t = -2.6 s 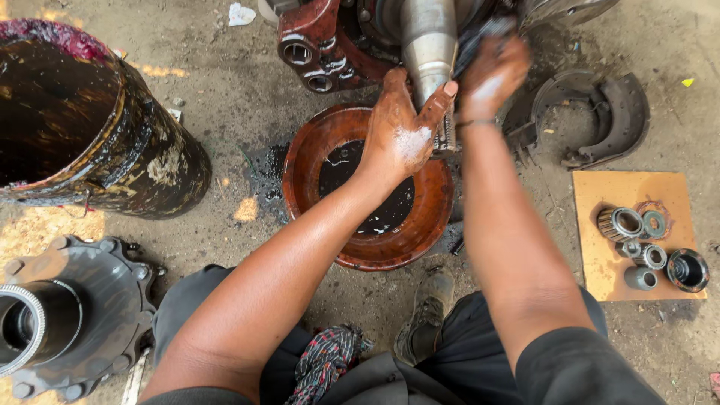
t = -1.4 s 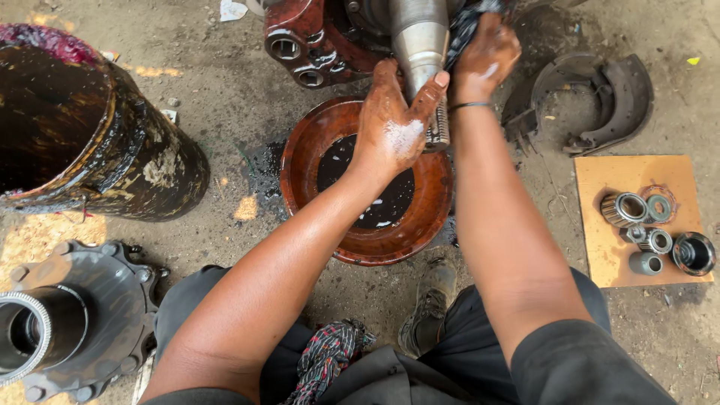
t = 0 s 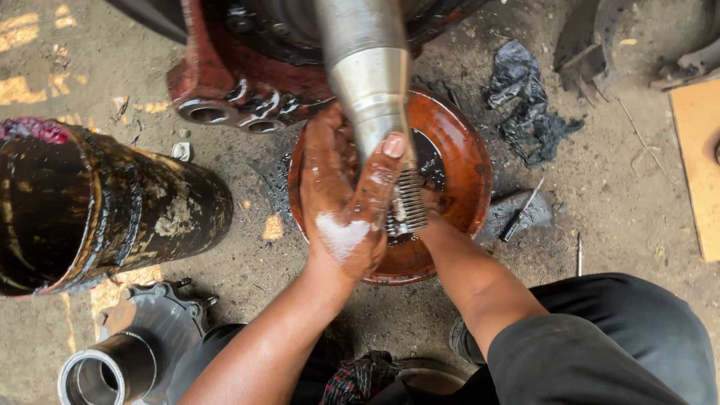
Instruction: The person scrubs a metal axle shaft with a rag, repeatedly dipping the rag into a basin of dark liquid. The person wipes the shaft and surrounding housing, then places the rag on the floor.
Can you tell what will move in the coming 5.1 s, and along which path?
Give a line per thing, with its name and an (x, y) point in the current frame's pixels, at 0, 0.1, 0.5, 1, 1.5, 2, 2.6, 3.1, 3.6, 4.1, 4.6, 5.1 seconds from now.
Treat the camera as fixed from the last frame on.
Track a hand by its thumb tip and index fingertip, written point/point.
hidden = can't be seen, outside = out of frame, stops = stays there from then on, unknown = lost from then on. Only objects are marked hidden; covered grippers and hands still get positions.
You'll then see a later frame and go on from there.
dark wet scrubbing rag: hidden hidden (407, 195) (366, 174) (359, 172) (414, 39) (426, 19) (417, 50) (426, 40) (434, 30) (436, 22) (439, 17)
left hand: (396, 142)/(365, 105) (388, 146)/(361, 106) (377, 144)/(353, 111) (292, 120)/(318, 106) (336, 143)/(350, 131) (345, 140)/(353, 115) (350, 168)/(304, 114) (343, 167)/(316, 119) (348, 169)/(321, 124) (347, 169)/(318, 128) (343, 172)/(317, 131) (340, 170)/(319, 141)
right hand: (399, 194)/(403, 190) (401, 215)/(403, 211) (405, 217)/(409, 214) (383, 161)/(381, 150) (370, 189)/(371, 153) (412, 46)/(435, 21) (456, 27)/(439, 17) (433, 37)/(415, 17) (427, 28)/(416, 13) (420, 25)/(414, 18) (414, 23)/(406, 18) (405, 27)/(406, 39)

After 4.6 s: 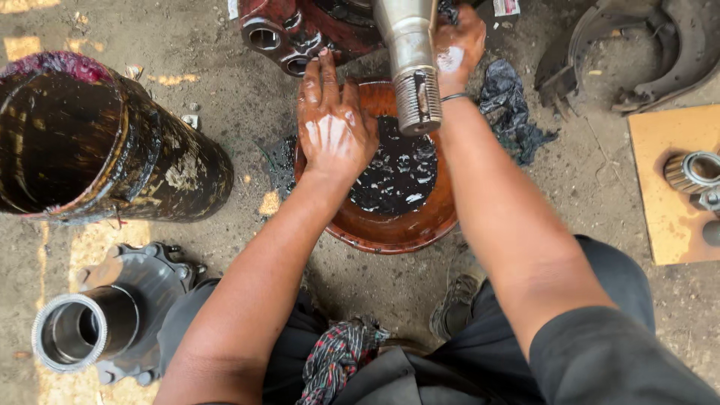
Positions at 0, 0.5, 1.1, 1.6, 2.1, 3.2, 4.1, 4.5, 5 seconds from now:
dark wet scrubbing rag: (448, 12) (449, 13) (450, 13) hidden hidden hidden (392, 43) (419, 94) (406, 186)
left hand: (365, 114)/(349, 75) (363, 110)/(350, 83) (363, 111)/(348, 83) (361, 108)/(345, 83) (362, 108)/(347, 82) (365, 107)/(347, 86) (358, 95)/(350, 85) (357, 94)/(353, 91) (362, 107)/(352, 97)
right hand: (431, 10)/(425, 8) (421, 20)/(420, 32) (439, 12)/(428, 20) (447, 9)/(432, 18) (443, 16)/(427, 29) (432, 20)/(424, 28) (392, 4)/(426, 8) (433, 74)/(430, 78) (415, 193)/(412, 164)

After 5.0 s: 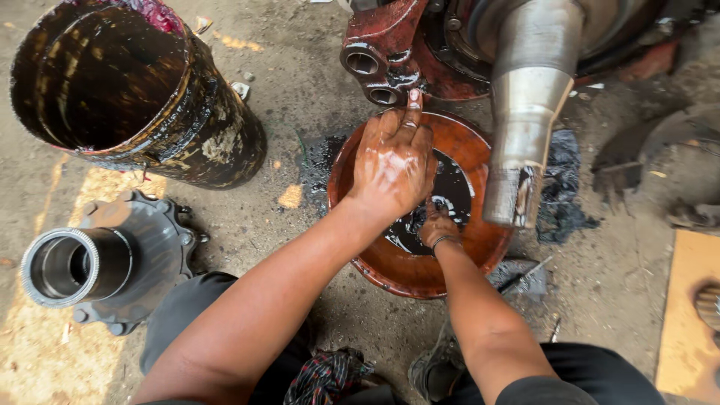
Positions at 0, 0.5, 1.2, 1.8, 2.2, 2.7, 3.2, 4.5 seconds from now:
dark wet scrubbing rag: (419, 219) hidden hidden (431, 188) (438, 161) (421, 173) (448, 181) hidden
left hand: (427, 152)/(420, 138) (435, 157)/(423, 141) (435, 163)/(427, 138) (439, 200)/(420, 179) (430, 151)/(439, 160) (413, 136)/(430, 133) (451, 155)/(466, 173) (448, 150)/(443, 160)
right hand: (425, 231)/(431, 200) (415, 224)/(420, 219) (421, 234)/(422, 219) (442, 190)/(435, 183) (449, 139)/(455, 142) (433, 173)/(423, 154) (460, 154)/(450, 146) (456, 136)/(461, 131)

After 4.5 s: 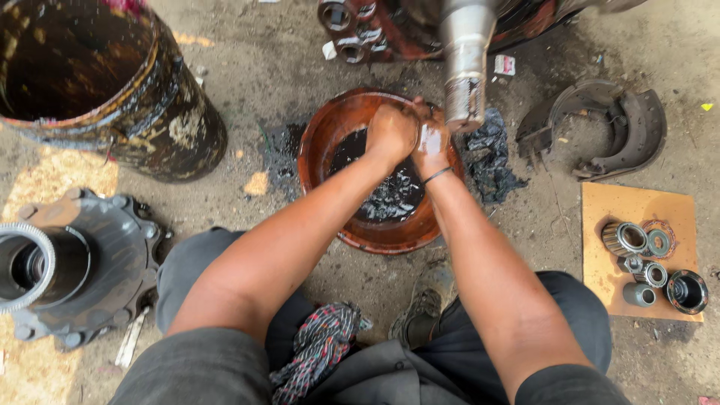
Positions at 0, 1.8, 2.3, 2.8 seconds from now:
left hand: (411, 112)/(406, 124) (399, 63)/outside (397, 69)/outside (401, 72)/outside

